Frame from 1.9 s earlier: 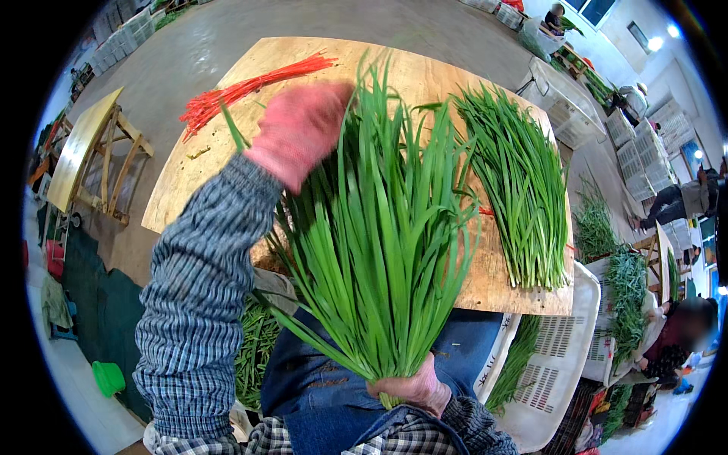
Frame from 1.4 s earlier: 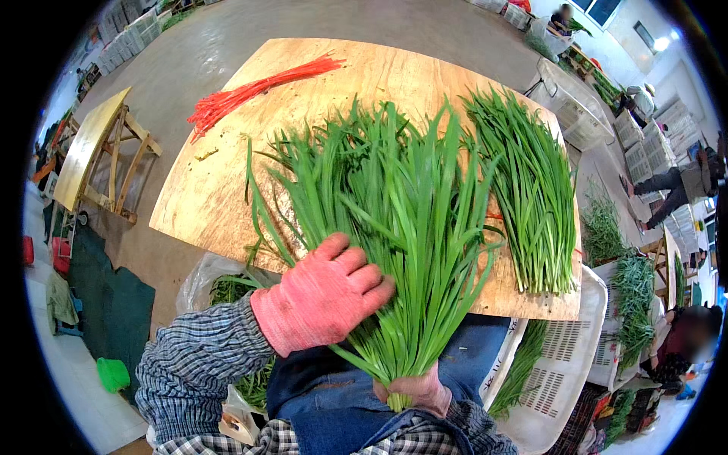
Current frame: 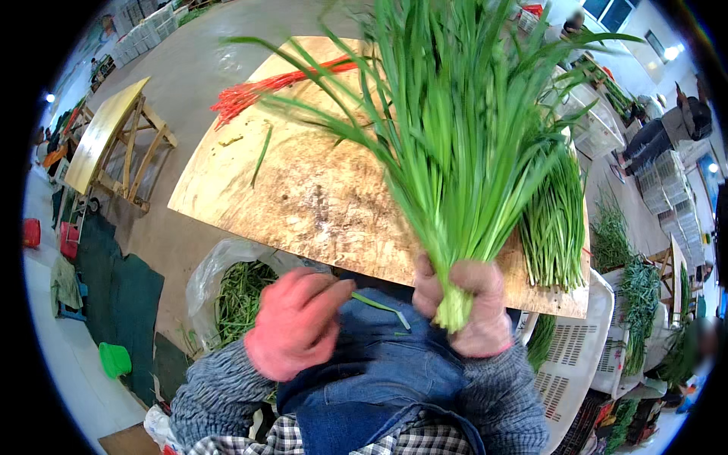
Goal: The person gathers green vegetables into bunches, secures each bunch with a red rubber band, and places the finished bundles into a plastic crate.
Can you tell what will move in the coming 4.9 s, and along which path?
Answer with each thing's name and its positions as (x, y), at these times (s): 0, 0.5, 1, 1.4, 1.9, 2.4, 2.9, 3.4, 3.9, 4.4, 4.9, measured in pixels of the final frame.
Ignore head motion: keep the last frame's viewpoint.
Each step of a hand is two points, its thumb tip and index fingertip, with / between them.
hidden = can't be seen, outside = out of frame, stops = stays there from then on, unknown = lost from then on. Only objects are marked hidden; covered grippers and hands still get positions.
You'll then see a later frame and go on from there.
bunch of green chives: (455, 154) (405, 191) (354, 224) (353, 239) (359, 227) (472, 77) (456, 99) (578, 139) (551, 188) (548, 186) (534, 188)
single chive leaf: (379, 305) (375, 304) (397, 319) (397, 319) (397, 319) (397, 319) (397, 319) (397, 319) hidden hidden hidden
left hand: (332, 319)/(352, 288) (355, 272)/(378, 266) (357, 289)/(359, 271) (350, 298)/(350, 278) (357, 315)/(351, 283) (476, 195)/(475, 123) (457, 201)/(450, 151) (606, 141)/(597, 151) (582, 195)/(547, 193) (568, 195)/(577, 163) (576, 214)/(584, 177)
right hand: (470, 273)/(441, 256) (413, 284)/(392, 274) (317, 359)/(308, 342) (340, 352)/(326, 327) (340, 276)/(350, 264) (475, 144)/(492, 97) (451, 173)/(471, 130) (596, 148)/(600, 124) (575, 191)/(576, 190) (577, 191)/(580, 198) (559, 196)/(554, 194)

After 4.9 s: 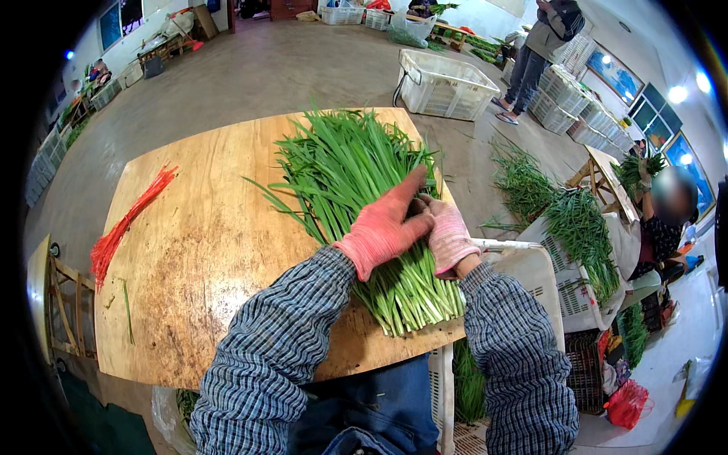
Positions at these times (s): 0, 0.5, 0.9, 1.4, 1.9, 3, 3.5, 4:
red tie band: (333, 260) (333, 260) (333, 260) (448, 237) (453, 222) (432, 207) stops
left hand: (418, 224)/(414, 174) (442, 260)/(431, 198) (439, 264)/(421, 225) (432, 264)/(420, 223) (434, 265)/(424, 222) (309, 278)/(309, 261) (318, 270)/(317, 258) (321, 249)/(323, 255)
right hand: (405, 204)/(403, 201) (415, 219)/(421, 191) (481, 221)/(482, 205) (444, 250)/(451, 231) (443, 227)/(440, 225) (431, 219)/(430, 218) stops

